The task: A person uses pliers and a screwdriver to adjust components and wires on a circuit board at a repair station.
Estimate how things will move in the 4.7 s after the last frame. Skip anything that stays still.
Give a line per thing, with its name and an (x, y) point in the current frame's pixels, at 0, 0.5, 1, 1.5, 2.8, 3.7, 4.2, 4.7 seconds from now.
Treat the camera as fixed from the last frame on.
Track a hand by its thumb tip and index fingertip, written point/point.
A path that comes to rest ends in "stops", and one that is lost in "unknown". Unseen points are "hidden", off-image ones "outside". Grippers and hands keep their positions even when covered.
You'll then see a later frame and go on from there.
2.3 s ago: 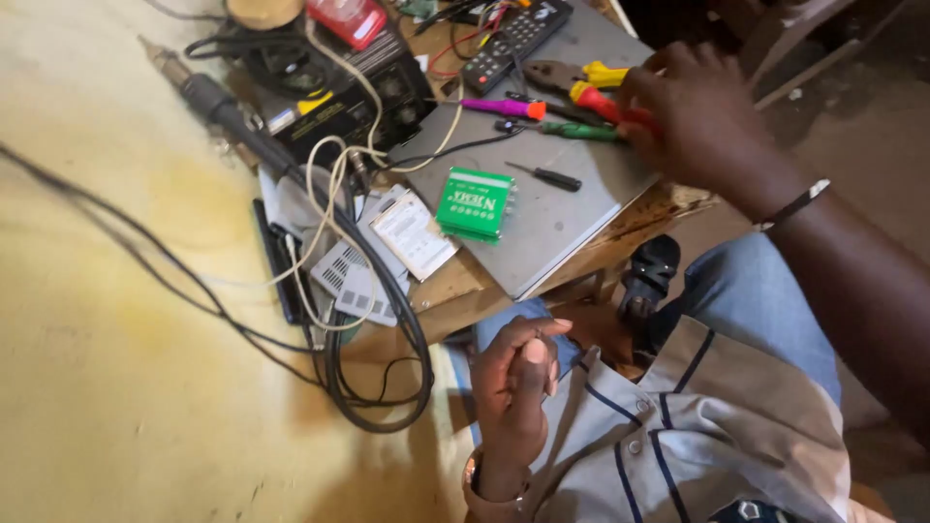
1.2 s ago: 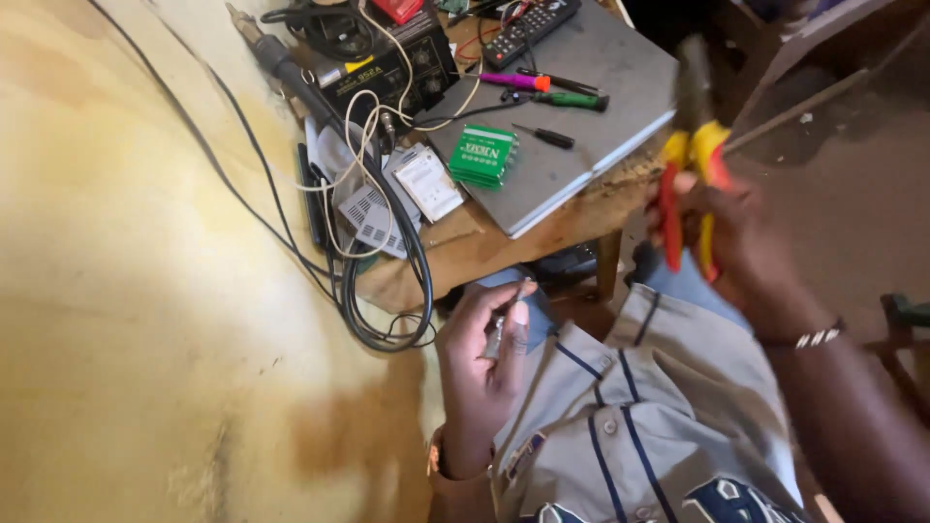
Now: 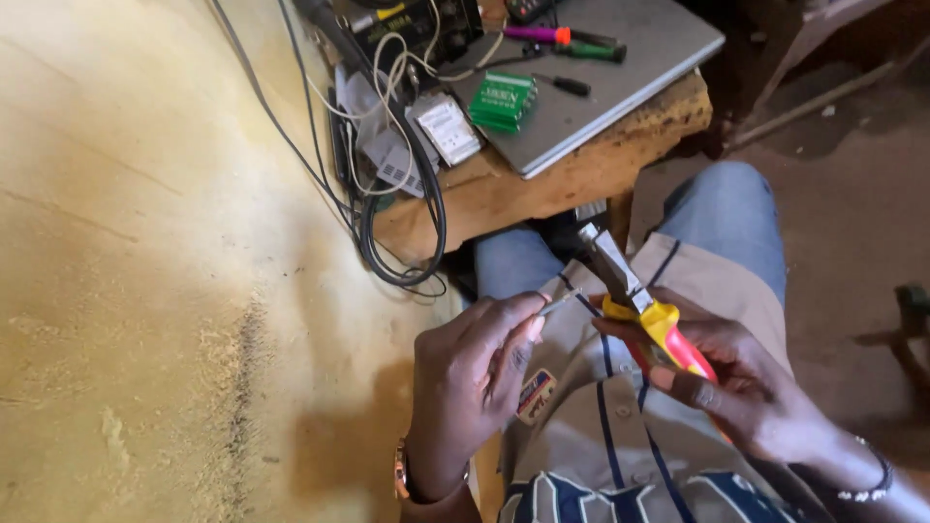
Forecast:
red and yellow pliers: (645, 314) (651, 318) (646, 326) (641, 329) (639, 338) (636, 327) (634, 334) (634, 338)
right hand: (653, 371)/(606, 350) (657, 370)/(610, 356) (658, 381)/(607, 358) (653, 385)/(604, 346) (659, 383)/(615, 385) (649, 375)/(610, 366) (661, 376)/(603, 366) (668, 381)/(604, 375)

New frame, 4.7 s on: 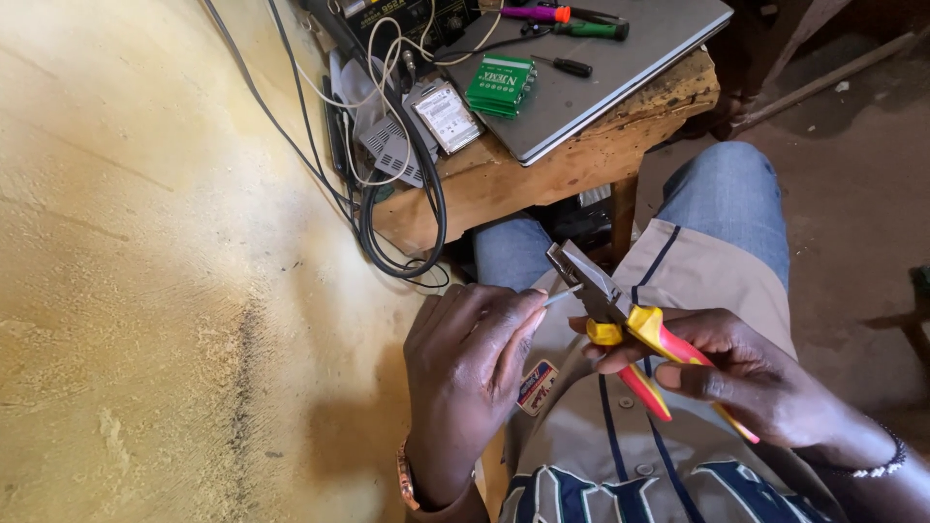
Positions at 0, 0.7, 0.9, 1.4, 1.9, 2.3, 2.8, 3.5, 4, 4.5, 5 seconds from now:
red and yellow pliers: (629, 330) (615, 330) (611, 329) (616, 324) (613, 328) (613, 321) (630, 310) (561, 275) (534, 163) (531, 106) (536, 112)
clear-handled tester screwdriver: (511, 314) (499, 319) (497, 320) (497, 312) (495, 315) (498, 313) (506, 318) (412, 274) (412, 110) (429, 52) (426, 50)
left hand: (533, 307)/(541, 299) (520, 316)/(531, 298) (514, 319)/(529, 297) (516, 309)/(527, 296) (510, 315)/(529, 295) (530, 302)/(525, 291) (534, 331)/(510, 300) (393, 291)/(422, 315) (390, 109)/(400, 136) (413, 42)/(411, 72) (422, 39)/(424, 66)
right hand: (664, 374)/(600, 368) (641, 379)/(581, 367) (639, 375)/(583, 364) (642, 370)/(581, 358) (631, 366)/(579, 358) (631, 363)/(596, 378) (657, 346)/(613, 361) (583, 308)/(551, 310) (551, 185)/(519, 211) (554, 120)/(517, 150) (559, 119)/(524, 157)

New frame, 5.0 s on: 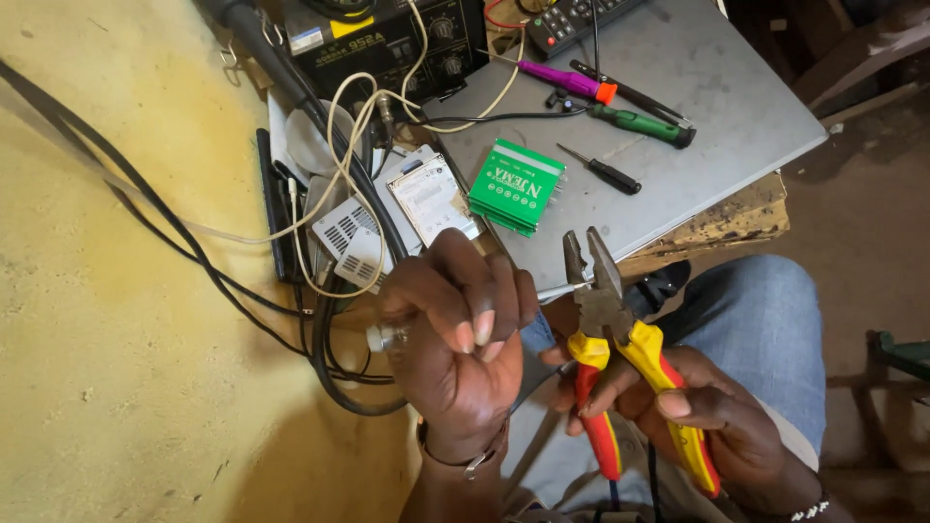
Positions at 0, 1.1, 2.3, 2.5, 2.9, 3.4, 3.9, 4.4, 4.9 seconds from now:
red and yellow pliers: (616, 349) (611, 353) (608, 358) (608, 359) (602, 357) (602, 364) (601, 364) (615, 386) (611, 396)
clear-handled tester screwdriver: (472, 315) (466, 339) (470, 351) (469, 354) (462, 374) (458, 380) (478, 392) (490, 454) (505, 478)
left hand: (466, 300)/(466, 342) (510, 316)/(499, 365) (509, 325)/(502, 377) (513, 332)/(503, 389) (508, 349)/(519, 416) (503, 369)/(517, 410) (500, 414)/(537, 418) (524, 499)/(562, 518) outside
right hand: (665, 402)/(590, 410) (653, 412)/(602, 415) (652, 416)/(596, 416) (650, 419)/(596, 423) (641, 414)/(577, 415) (632, 438)/(592, 428) (629, 438)/(640, 422) (619, 455)/(600, 429) (615, 459)/(589, 436)

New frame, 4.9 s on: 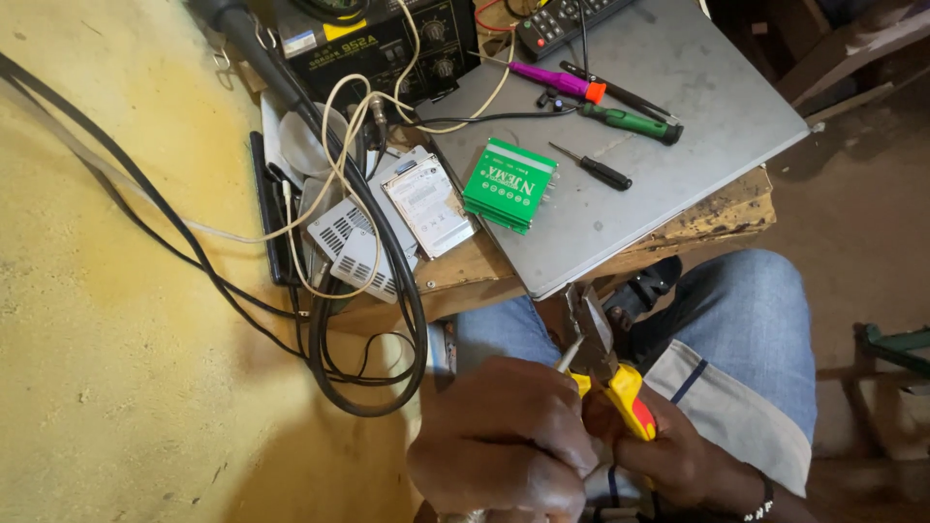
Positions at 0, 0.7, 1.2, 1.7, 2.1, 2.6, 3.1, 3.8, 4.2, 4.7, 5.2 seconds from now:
red and yellow pliers: (607, 385) (595, 382) (590, 372) (604, 375) (603, 378) (599, 387) (597, 389) (607, 396) (607, 398) (589, 391) (599, 383)
clear-handled tester screwdriver: (509, 450) (507, 444) (452, 315) (461, 314) (448, 344) (455, 375) (459, 406) (524, 441) (547, 444) (563, 443) (586, 423)
left hand: (575, 489)/(574, 500) (571, 455)/(565, 505) (413, 290)/(409, 310) (433, 284)/(416, 299) (434, 354)/(424, 330) (363, 403)/(444, 398) (387, 489)/(481, 446) (586, 499)/(563, 494) (643, 481)/(552, 508) (616, 451)/(623, 485) (671, 460)/(641, 482)
right hand: (613, 447)/(587, 425) (596, 437)/(606, 425) (596, 460)/(524, 392) (627, 463)/(531, 359) (624, 472)/(532, 365) (620, 478)/(529, 414) (616, 476)/(534, 441) (631, 491)/(600, 452) (632, 491)/(594, 455) (599, 435)/(553, 388) (598, 425)/(599, 411)

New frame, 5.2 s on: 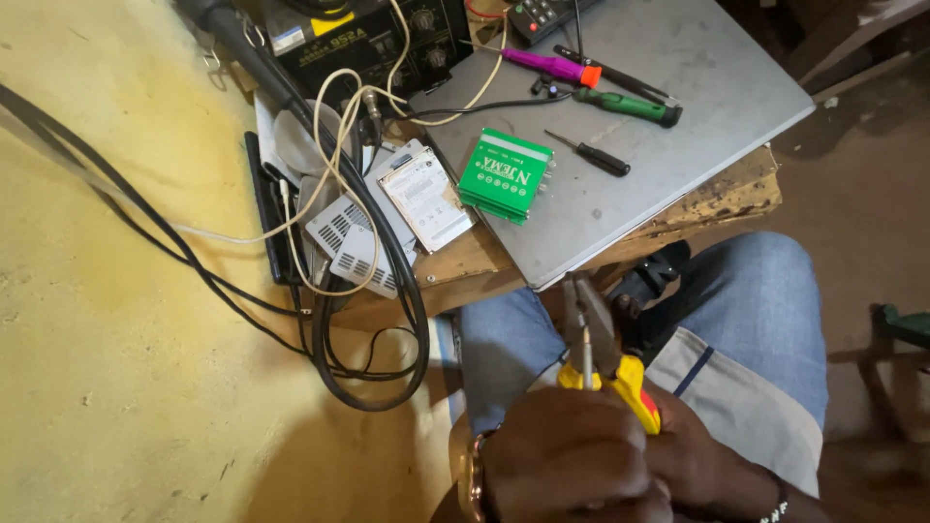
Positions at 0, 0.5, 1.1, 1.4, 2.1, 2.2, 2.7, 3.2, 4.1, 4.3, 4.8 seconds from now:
red and yellow pliers: (606, 381) (606, 383) (621, 401) (621, 417) (611, 395) (613, 402) (623, 363) (642, 375) (654, 392) stops
clear-handled tester screwdriver: (587, 429) (573, 453) (606, 466) (621, 473) (579, 443) (574, 462) (532, 363) (515, 378) (531, 267) stops
left hand: (674, 469)/(646, 488) (655, 410)/(642, 387) (685, 397)/(678, 419) (654, 411)/(668, 410) (643, 349)/(609, 349) (643, 378)/(600, 325) (562, 360)/(532, 328) (534, 369)/(503, 346) (565, 281)/(525, 212) (565, 266)/(518, 201) (580, 272)/(512, 219)
right hand: (605, 423)/(606, 409) (592, 422)/(569, 383) (607, 478)/(584, 437) (616, 467)/(592, 398) (592, 413)/(591, 397) (596, 435)/(595, 388) (616, 441)/(591, 362) (640, 455)/(596, 369) (679, 467)/(586, 408) (677, 462)/(584, 402) (673, 467)/(585, 398)

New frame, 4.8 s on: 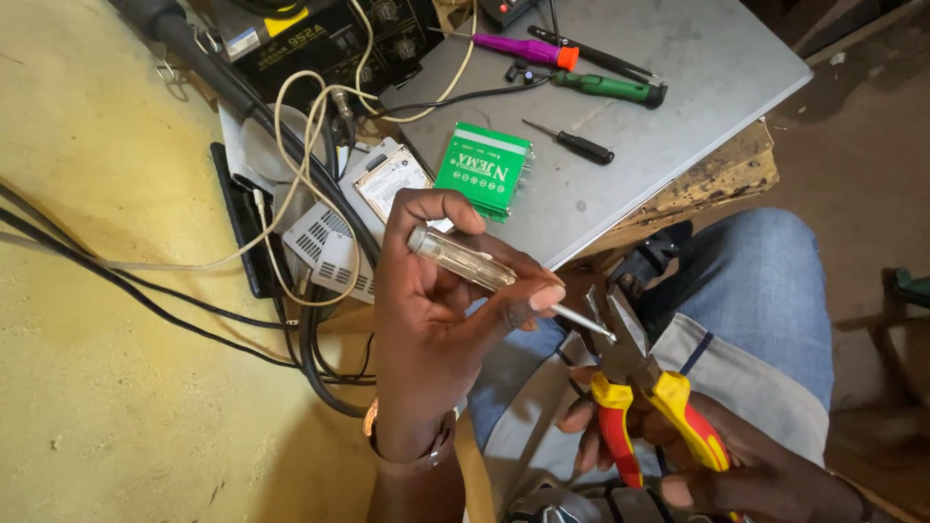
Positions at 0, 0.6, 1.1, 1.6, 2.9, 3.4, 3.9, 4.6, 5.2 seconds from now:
red and yellow pliers: (642, 395) (642, 394) (639, 391) (642, 412) (621, 370) (613, 376) (616, 378) (606, 383) (626, 409)
clear-handled tester screwdriver: (497, 279) (493, 289) (491, 288) (506, 340) (498, 289) (488, 304) (489, 304) (470, 329) (476, 368)
left hand: (554, 286)/(480, 230) (561, 289)/(477, 263) (556, 284)/(477, 268) (588, 422)/(499, 236) (521, 340)/(526, 257) (514, 331)/(526, 294) (499, 339)/(505, 271) (513, 339)/(484, 290) (686, 511)/(680, 433)
right hand: (664, 483)/(576, 405) (643, 472)/(579, 438) (650, 473)/(583, 403) (650, 476)/(612, 442) (620, 433)/(603, 427) (617, 433)/(598, 416) (621, 431)/(604, 427) (617, 440)/(596, 422) (567, 403)/(567, 318)

